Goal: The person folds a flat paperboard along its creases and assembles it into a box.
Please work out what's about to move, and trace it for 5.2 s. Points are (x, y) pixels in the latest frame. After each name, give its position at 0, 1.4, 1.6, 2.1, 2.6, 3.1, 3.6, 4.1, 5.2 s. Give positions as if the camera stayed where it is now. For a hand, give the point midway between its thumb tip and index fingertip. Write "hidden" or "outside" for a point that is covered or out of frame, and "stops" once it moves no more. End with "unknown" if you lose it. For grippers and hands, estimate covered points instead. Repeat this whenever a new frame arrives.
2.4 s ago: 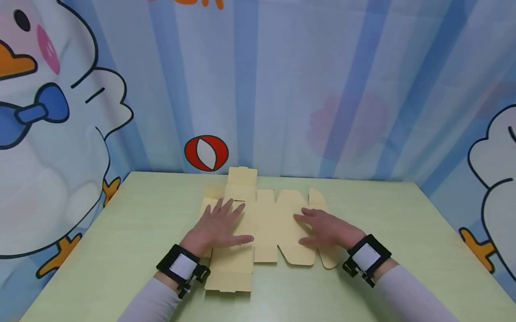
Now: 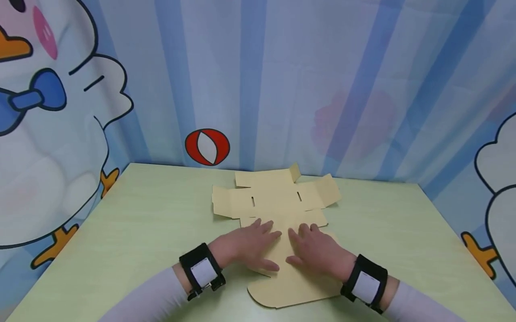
left hand: (278, 244) (274, 233) stops
right hand: (287, 239) (298, 220) (305, 198) (303, 189) (304, 184) (311, 179) (314, 181) (317, 182) (312, 184)

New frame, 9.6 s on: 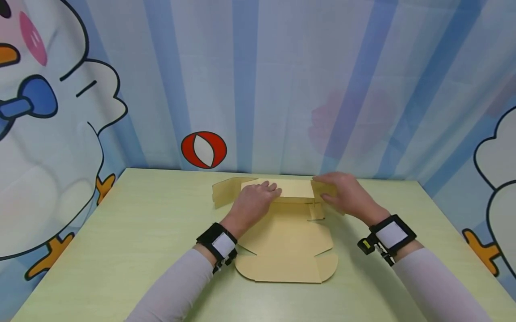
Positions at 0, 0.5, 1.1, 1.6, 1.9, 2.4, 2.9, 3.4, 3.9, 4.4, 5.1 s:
right hand: (312, 185) (307, 197) (304, 190) (304, 190) (304, 190) (304, 189) (306, 188) (304, 189) (308, 196) (315, 207) (313, 202)

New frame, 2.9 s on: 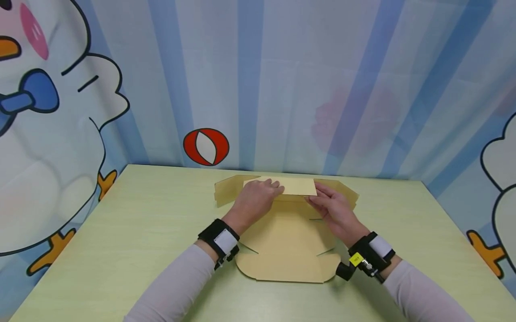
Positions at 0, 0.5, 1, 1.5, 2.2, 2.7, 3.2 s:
right hand: (308, 187) (307, 188) (311, 195) (317, 207) (315, 202) (310, 200) (306, 202)

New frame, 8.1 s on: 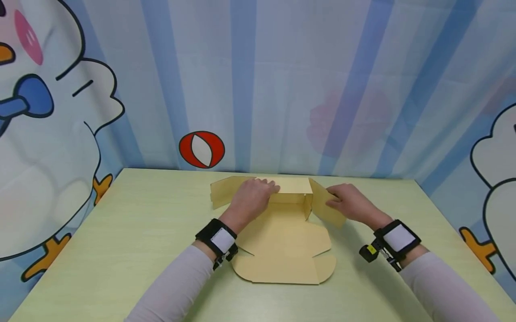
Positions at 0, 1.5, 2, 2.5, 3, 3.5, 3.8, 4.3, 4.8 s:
right hand: (324, 200) (312, 204) (305, 204) (306, 206) (299, 205) (301, 204) (300, 204) (301, 204) (304, 199)

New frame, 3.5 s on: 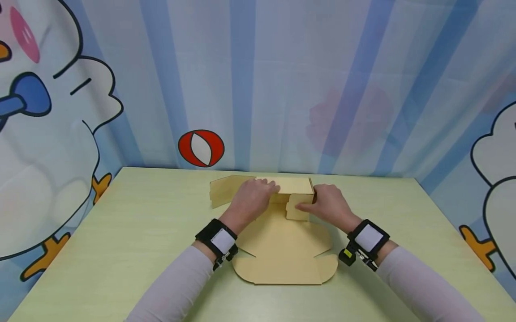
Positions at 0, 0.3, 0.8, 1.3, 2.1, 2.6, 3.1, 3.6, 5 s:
right hand: (301, 203) (300, 203) (301, 202) (304, 198) (305, 198) (306, 195) (305, 193) (305, 193) (287, 187)

